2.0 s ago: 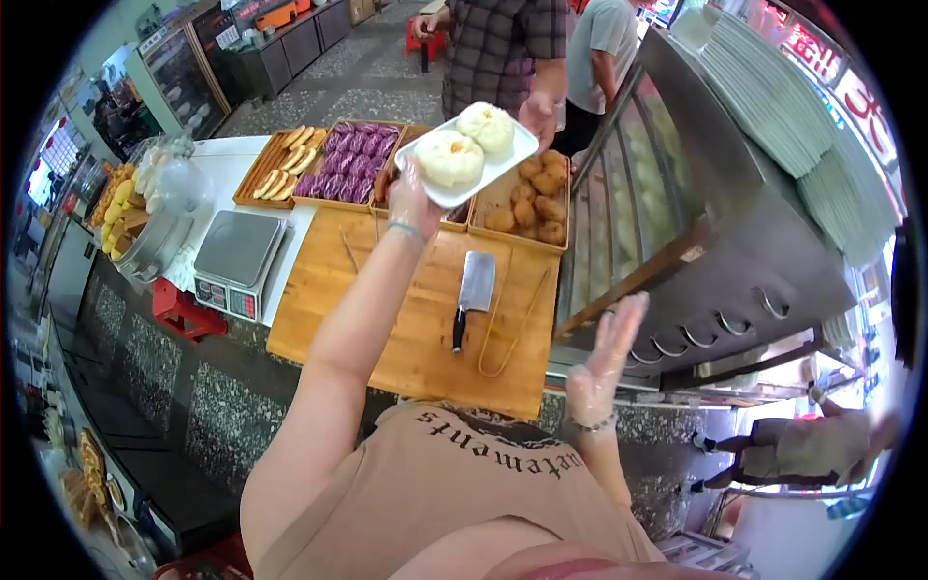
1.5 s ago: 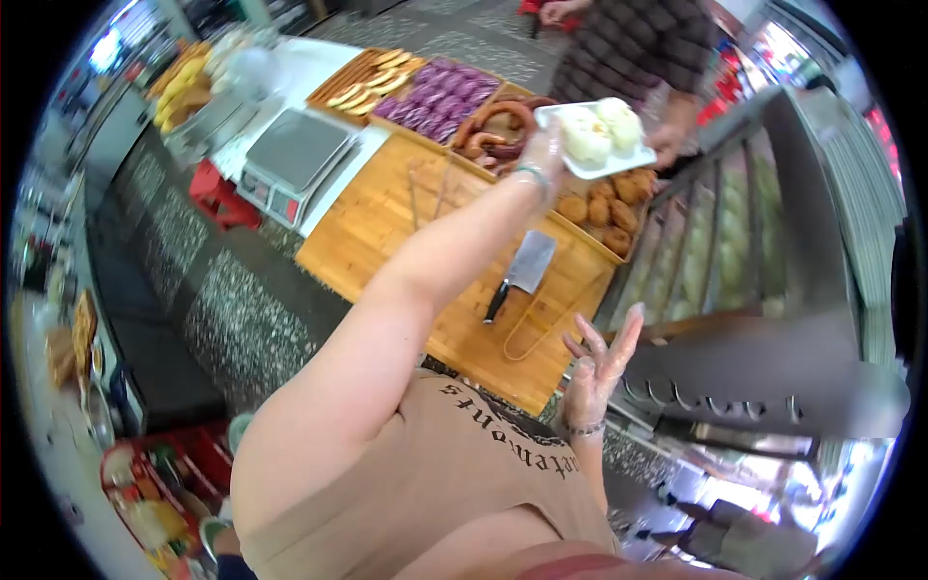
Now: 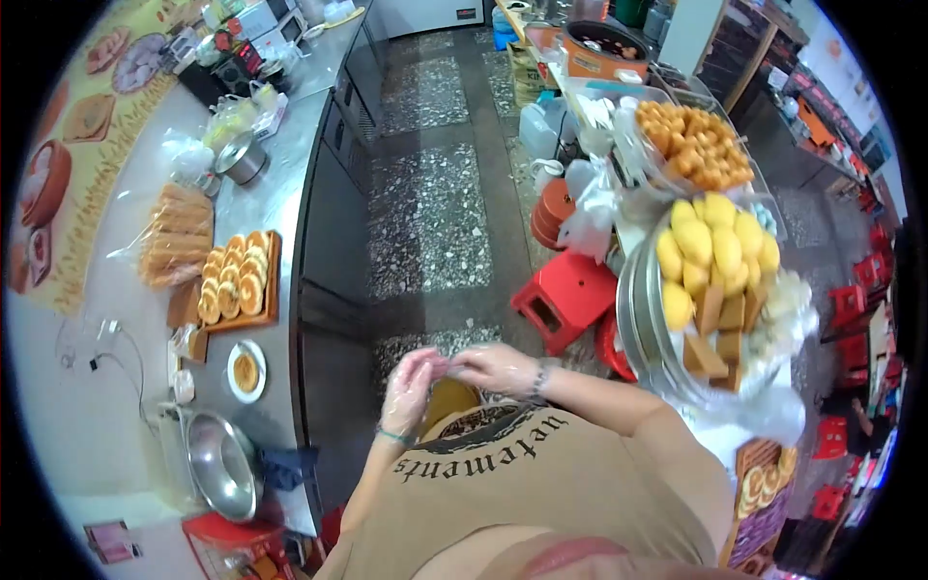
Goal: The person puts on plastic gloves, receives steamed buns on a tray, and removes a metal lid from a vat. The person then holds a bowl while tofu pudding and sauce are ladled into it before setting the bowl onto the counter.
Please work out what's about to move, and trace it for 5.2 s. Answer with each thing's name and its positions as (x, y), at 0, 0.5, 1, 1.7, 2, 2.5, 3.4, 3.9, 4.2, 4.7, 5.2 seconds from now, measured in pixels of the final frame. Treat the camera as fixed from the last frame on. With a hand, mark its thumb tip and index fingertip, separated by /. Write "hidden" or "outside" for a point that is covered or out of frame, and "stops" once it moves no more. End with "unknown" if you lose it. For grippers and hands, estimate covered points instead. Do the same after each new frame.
left hand: (429, 364)/(434, 351) (433, 60)/(440, 61) outside outside outside outside outside outside outside outside outside
right hand: (460, 374)/(459, 369) (462, 72)/(464, 72) outside outside outside outside outside outside outside outside outside

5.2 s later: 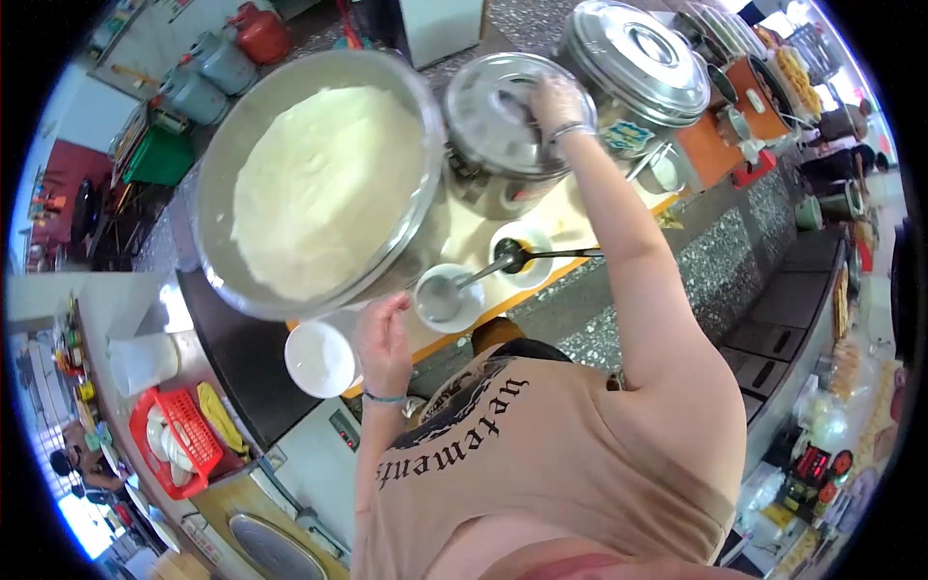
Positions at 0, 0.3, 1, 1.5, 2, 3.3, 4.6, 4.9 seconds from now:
small steel pot lid with handle: (516, 113) (521, 113) (635, 44) stops
white serving bowl: (319, 358) (319, 358) (319, 358) (324, 354) (323, 355) (272, 378) (228, 357) (225, 354)
flat steel scoop ladle: (441, 297) (441, 297) (441, 297) (441, 297) (441, 297) (442, 300) (270, 213) (254, 247)
left hand: (389, 317)/(398, 304) (458, 256)/(467, 243) (429, 306)/(427, 296) (304, 383)/(297, 384) (294, 380)/(292, 380) (292, 410)/(284, 401) (216, 409)/(219, 383) (210, 407)/(214, 378)
right hand: (532, 92)/(535, 79) (537, 98)/(530, 87) (636, 50)/(642, 37) (351, 344)/(353, 331) (325, 352)/(333, 334) (490, 292)/(498, 291) (316, 224)/(332, 214) (285, 252)/(307, 253)

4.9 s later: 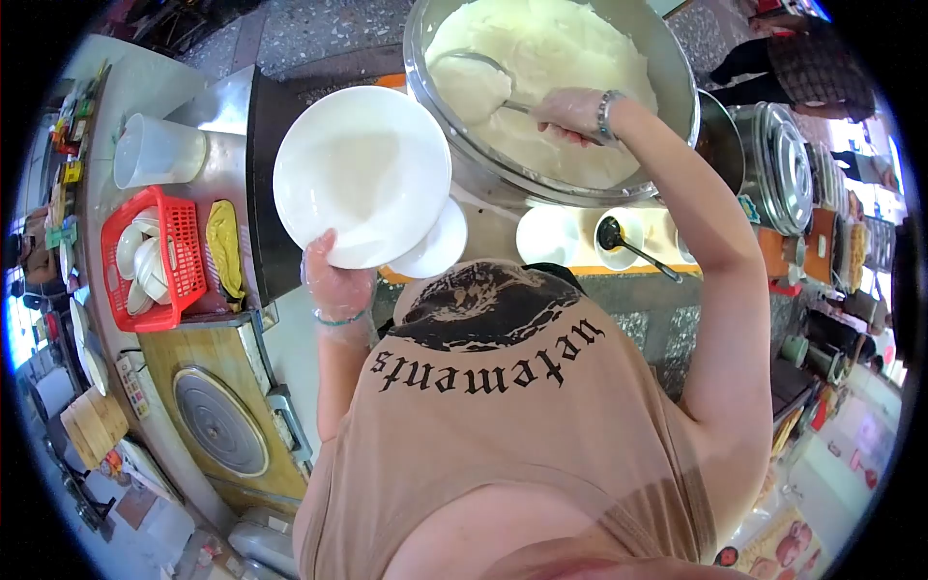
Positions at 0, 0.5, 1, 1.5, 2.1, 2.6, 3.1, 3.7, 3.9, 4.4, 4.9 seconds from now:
white serving bowl: (361, 175) (390, 126) (453, 107) (411, 104) (393, 108) (393, 133) (509, 105) (461, 107) (419, 115) (380, 129) (376, 137)
flat steel scoop ladle: (474, 84) (500, 8) (461, 27) (543, 50) (517, 118) (530, 44) (708, 87) (606, 11) (553, 38) (518, 27) (480, 61)
left hand: (325, 235)/(336, 198) (337, 156)/(366, 131) (381, 117)/(415, 96) (331, 139)/(363, 109) (313, 148)/(344, 114) (324, 162)/(359, 134) (404, 110)/(443, 88) (362, 128)/(395, 103) (331, 144)/(366, 114) (309, 166)/(338, 132) (308, 172)/(335, 137)
right hand: (536, 118)/(549, 133) (614, 57)/(628, 77) (583, 82)/(602, 76) (594, 99)/(600, 96) (566, 151)/(581, 164) (636, 88)/(635, 102) (621, 119)/(633, 137) (632, 85)/(637, 79) (590, 95)/(598, 98) (558, 84)/(560, 88) (522, 113)/(537, 117)

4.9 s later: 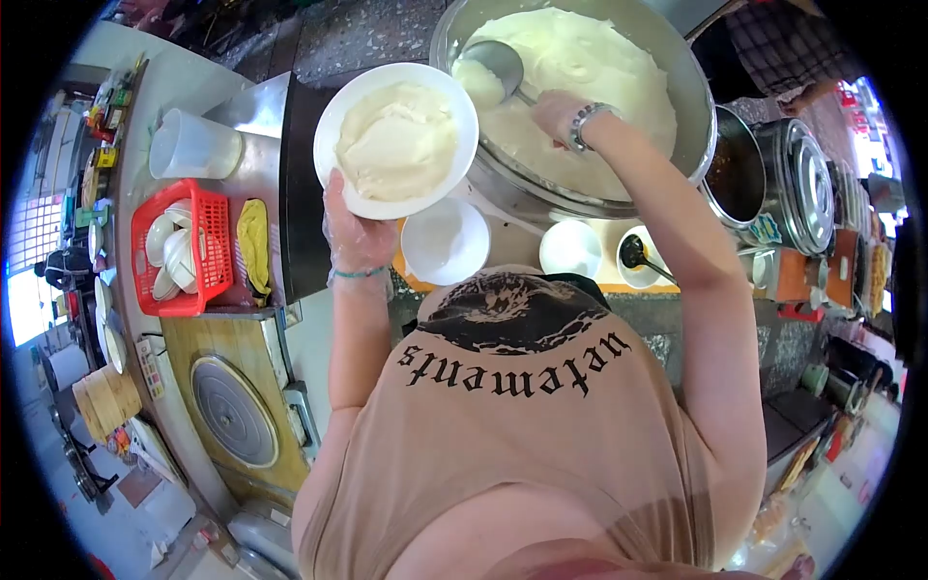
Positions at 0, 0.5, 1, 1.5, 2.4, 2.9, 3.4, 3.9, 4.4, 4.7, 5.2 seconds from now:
white serving bowl: (396, 141) (397, 143) (443, 165) (503, 221) (647, 250) (747, 230) (725, 218) (706, 226) (715, 239) (717, 250) (723, 247)
flat steel scoop ladle: (490, 72) (488, 90) (512, 71) (650, 117) (639, 273) (732, 291) stops
black sauce ladle: (634, 252) (634, 252) (634, 252) (634, 252) (634, 252) (634, 252) (632, 252) (702, 259) (741, 151) (722, 186) (725, 202)
left hand: (336, 171)/(362, 142) (337, 173)/(365, 145) (375, 193)/(401, 165) (440, 250)/(464, 216) (612, 275)/(622, 233) (741, 244)/(736, 212) (714, 214)/(702, 194) (688, 219)/(682, 200) (700, 246)/(695, 222) (702, 260)/(695, 237) (706, 257)/(699, 234)
right hand: (541, 126)/(556, 130) (549, 129)/(568, 149) (629, 117)/(646, 136) (716, 209)/(708, 181) (595, 275)/(600, 275) (668, 274)/(671, 259) (679, 293)/(680, 293) (747, 325)/(743, 327) (784, 226)/(783, 207) (759, 193)/(753, 186) (759, 223)/(753, 215)

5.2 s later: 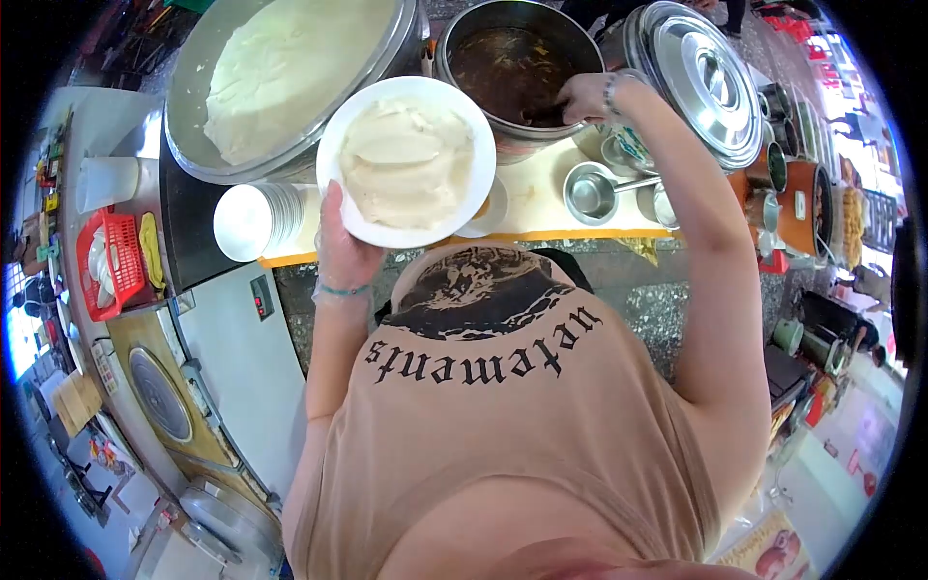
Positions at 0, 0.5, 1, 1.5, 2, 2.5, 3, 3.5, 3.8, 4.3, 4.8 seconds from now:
white serving bowl: (406, 161) (436, 145) (464, 102) (482, 92) (495, 105) (477, 108) (486, 127) (578, 161) (584, 155) (622, 148) (668, 115)
black sauce ladle: (542, 113) (508, 91) (529, 26) (523, 21) (578, 38) (568, 164) (490, 206) (422, 207) (380, 209) (314, 215) (314, 215)
left hand: (330, 184)/(363, 156) (367, 157)/(400, 136) (404, 106)/(432, 98) (422, 91)/(450, 83) (431, 104)/(456, 91) (405, 121)/(434, 99) (408, 123)/(445, 107) (516, 123)/(546, 125) (520, 88)/(558, 103) (549, 98)/(585, 118) (629, 74)/(644, 89)
right hand: (578, 124)/(576, 118) (605, 126)/(595, 118) (680, 121)/(666, 106) (653, 170)/(651, 125) (691, 216)/(684, 184) (691, 261)/(679, 231) (559, 216)/(556, 210) (584, 170)/(578, 171) (681, 196)/(636, 158) (721, 175)/(673, 140) (722, 129)/(691, 113)

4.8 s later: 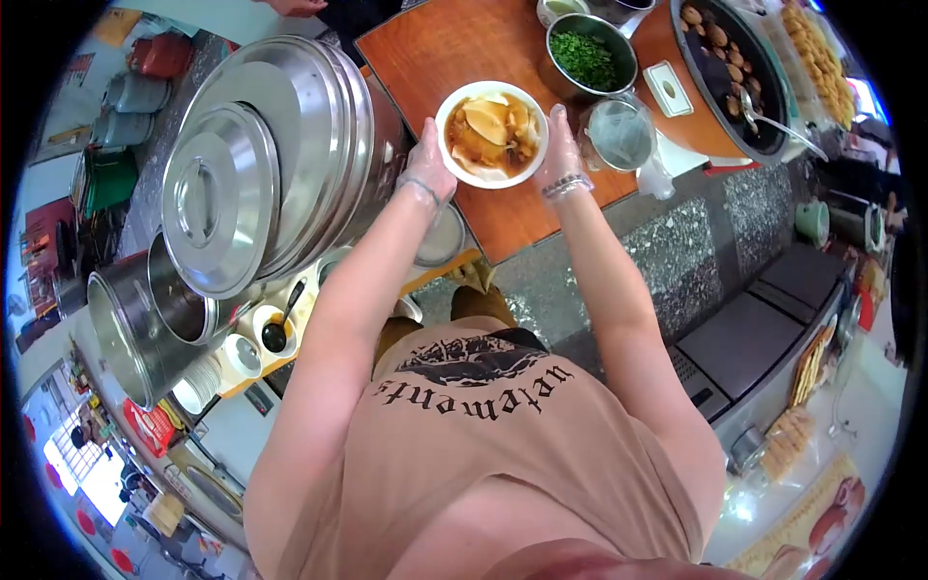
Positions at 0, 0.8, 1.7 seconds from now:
small steel pot lid with handle: (218, 199) (218, 199) (181, 272)
left hand: (430, 119)/(459, 117) (387, 168)/(372, 126) (168, 271)/(159, 255)
right hand: (560, 110)/(521, 111) (530, 147)/(533, 131) (341, 297)/(342, 291)

